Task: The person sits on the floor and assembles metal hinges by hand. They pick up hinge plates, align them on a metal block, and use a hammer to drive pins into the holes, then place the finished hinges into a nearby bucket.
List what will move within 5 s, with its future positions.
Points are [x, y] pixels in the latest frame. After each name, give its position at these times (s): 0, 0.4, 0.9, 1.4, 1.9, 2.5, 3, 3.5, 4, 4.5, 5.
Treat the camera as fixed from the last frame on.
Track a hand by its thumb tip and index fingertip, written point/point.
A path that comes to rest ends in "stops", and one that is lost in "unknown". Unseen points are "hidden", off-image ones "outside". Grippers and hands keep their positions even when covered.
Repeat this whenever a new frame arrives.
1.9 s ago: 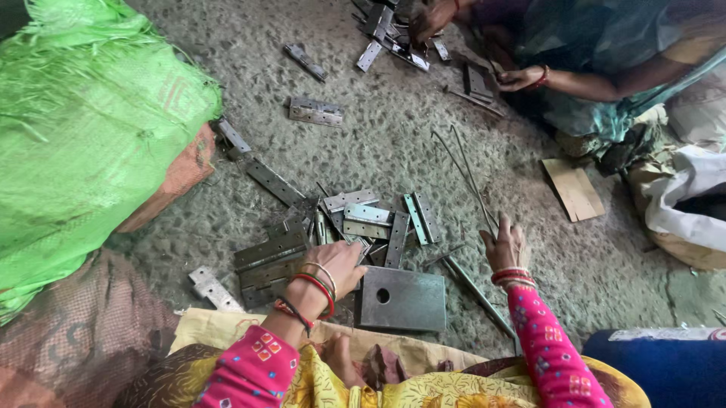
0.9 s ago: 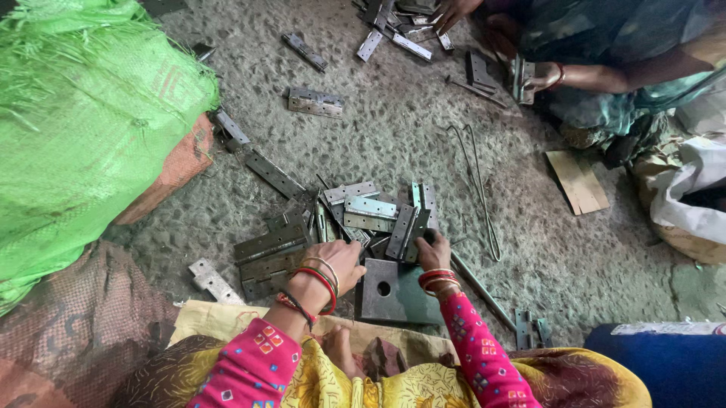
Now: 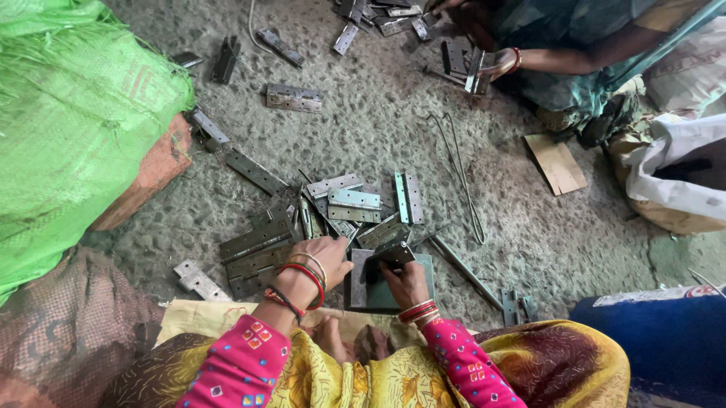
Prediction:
dark steel hinge: [391, 256] [399, 263] [700, 245] hidden hidden hidden hidden hidden hidden hidden hidden
shiny steel hinge: [408, 198] [408, 198] [408, 198] [408, 198] [408, 198] [414, 197] [432, 205] [411, 266] [410, 255] [407, 252] [409, 248]
left hand: [349, 264]/[337, 252] [347, 264]/[333, 249] [313, 252]/[305, 234] [312, 264]/[307, 241] [351, 269]/[338, 253] [356, 274]/[340, 261] [353, 275]/[337, 261] [353, 276]/[339, 261] [355, 277]/[340, 263] stops
right hand: [382, 265]/[381, 258] [394, 266]/[393, 263] [655, 265]/[648, 259] [583, 266]/[576, 259] [436, 229]/[447, 224] [411, 221]/[422, 218] [459, 206]/[463, 214] [417, 241]/[430, 238] [411, 242]/[425, 222] [410, 240]/[417, 232] [416, 236]/[424, 231]

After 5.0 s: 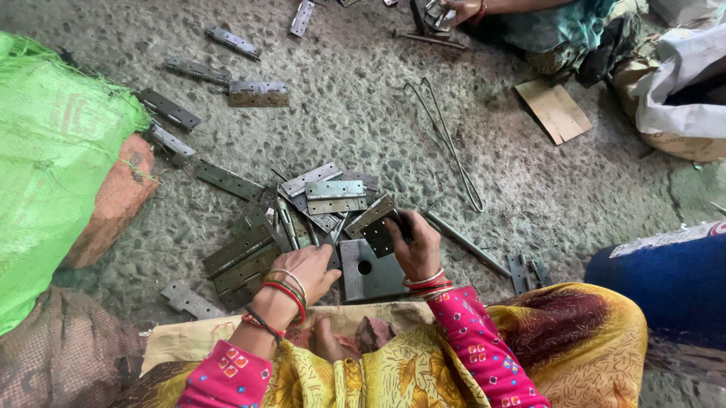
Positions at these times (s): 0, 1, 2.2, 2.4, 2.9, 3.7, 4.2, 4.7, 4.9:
shiny steel hinge: [385, 233] [379, 235] [387, 233] [387, 236] [531, 183] hidden hidden hidden hidden
shiny steel hinge: [336, 196] [336, 196] [336, 196] [336, 196] [336, 196] [336, 196] [319, 198] [330, 209] [346, 184]
left hand: [337, 272]/[321, 261] [339, 275]/[323, 262] [332, 272]/[317, 261] [329, 269]/[315, 255] [295, 260]/[288, 239] [313, 263]/[300, 246] stops
right hand: [389, 220]/[397, 213] [382, 224]/[387, 211] [389, 226]/[402, 206] [387, 231]/[400, 211] [547, 187]/[548, 179] [434, 216]/[441, 201] [326, 206]/[333, 182] [340, 215]/[345, 207] [351, 204]/[356, 197]

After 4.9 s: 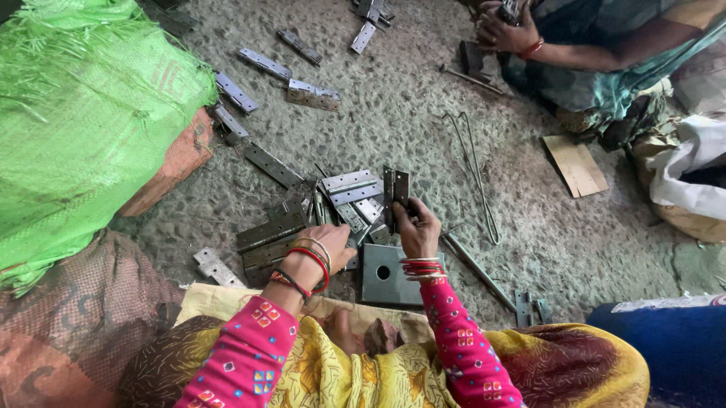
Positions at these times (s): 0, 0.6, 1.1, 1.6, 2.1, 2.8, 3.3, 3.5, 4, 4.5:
shiny steel hinge: [396, 188] [336, 206] [337, 194] [350, 205] [400, 226] [408, 252] [545, 264] outside hidden hidden
silver steel hinge: [352, 186] [352, 186] [336, 187] [343, 199] [400, 220] [412, 245] [537, 260] outside hidden hidden
left hand: [353, 251]/[340, 241] [356, 256]/[344, 246] [352, 254]/[344, 248] [354, 257]/[343, 247] [348, 255]/[337, 244] [350, 258]/[340, 242] [329, 254]/[323, 236] [320, 253]/[314, 236] [334, 255]/[328, 234] [343, 230]/[327, 221]
right hand: [396, 208]/[401, 202] [367, 214]/[348, 197] [346, 208]/[335, 172] [357, 233]/[366, 208] [390, 237]/[399, 225] [402, 252]/[404, 245] [557, 257]/[555, 250] outside [546, 250]/[535, 246] [330, 265]/[343, 249]

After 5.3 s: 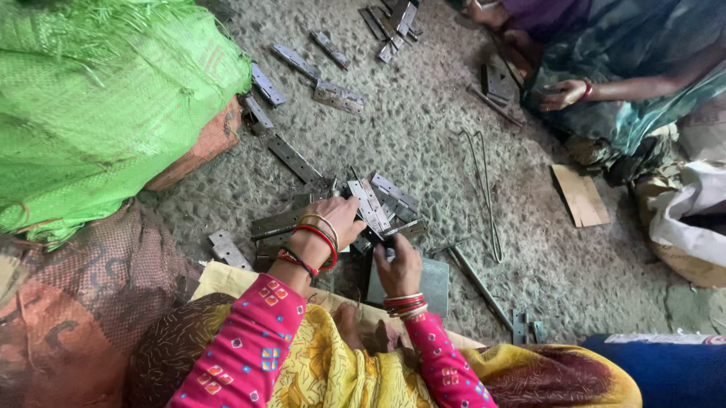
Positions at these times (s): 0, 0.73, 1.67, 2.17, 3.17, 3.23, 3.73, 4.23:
steel hinge: [372, 239] [409, 238] outside hidden hidden hidden hidden hidden
steel hinge: hidden hidden hidden hidden hidden hidden [429, 242] [419, 260]
left hand: [363, 224]/[348, 213] [360, 233]/[348, 220] [312, 236]/[314, 217] [358, 216]/[349, 196] unknown
right hand: [378, 245]/[385, 240] [417, 239]/[426, 236] outside [430, 251]/[429, 245] [404, 262]/[409, 242] [409, 255]/[416, 238] [418, 254]/[428, 247] [418, 260]/[428, 254]

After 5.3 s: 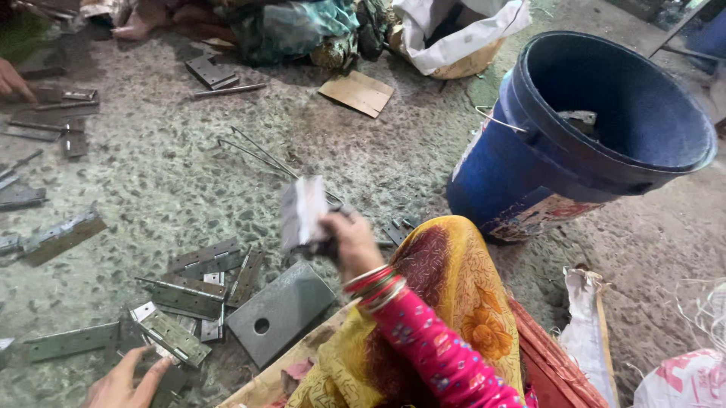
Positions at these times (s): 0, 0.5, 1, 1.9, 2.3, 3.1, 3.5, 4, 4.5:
steel hinge: [304, 215] [566, 119] hidden hidden hidden hidden hidden hidden hidden
steel hinge with long pin: [186, 296] [186, 296] [186, 296] [185, 294] [210, 290] [214, 304] [216, 297] [215, 302] [220, 295]
left hand: [163, 365]/[157, 346] [168, 358]/[150, 343] [166, 346]/[147, 340] [168, 341]/[145, 341] [172, 342]/[150, 344] [177, 345]/[156, 347] [181, 345]/[160, 347] [184, 346]/[164, 346] [186, 349]/[168, 350]
right hand: [324, 217]/[326, 215] [323, 215]/[316, 214] [239, 315]/[244, 305] [212, 306]/[223, 299] [218, 273]/[225, 268] [229, 307]/[215, 279] [233, 294]/[233, 276] [237, 294]/[236, 274] [237, 289]/[234, 268]

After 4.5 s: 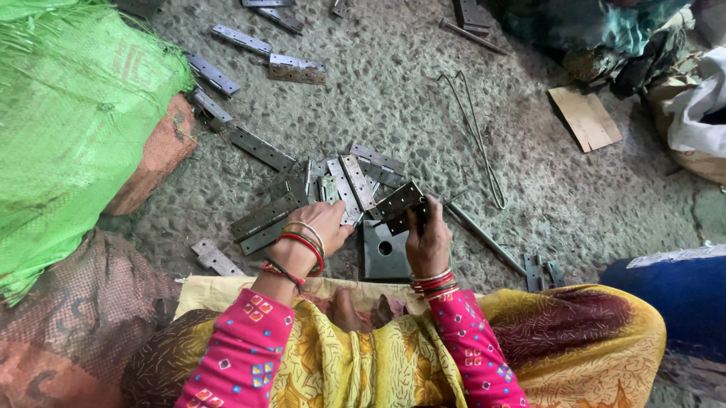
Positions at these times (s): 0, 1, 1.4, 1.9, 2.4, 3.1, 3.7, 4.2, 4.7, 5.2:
steel hinge with long pin: [400, 207] [411, 197] [402, 203] [394, 203] [411, 201] [400, 205] [398, 203] [390, 208] [385, 208] [391, 203]
left hand: [349, 227]/[335, 218] [356, 234]/[341, 222] [357, 236]/[342, 225] [357, 234]/[341, 223] [355, 234]/[340, 223] [355, 236]/[340, 226] [356, 237]/[342, 227] stops
right hand: [412, 212]/[424, 195] [420, 206]/[435, 192] [412, 207]/[426, 189] [407, 207]/[417, 189] [421, 214]/[434, 199] [411, 215]/[420, 205] [413, 216]/[424, 204] [403, 215]/[410, 203] [397, 213]/[403, 203] [403, 216]/[411, 205]

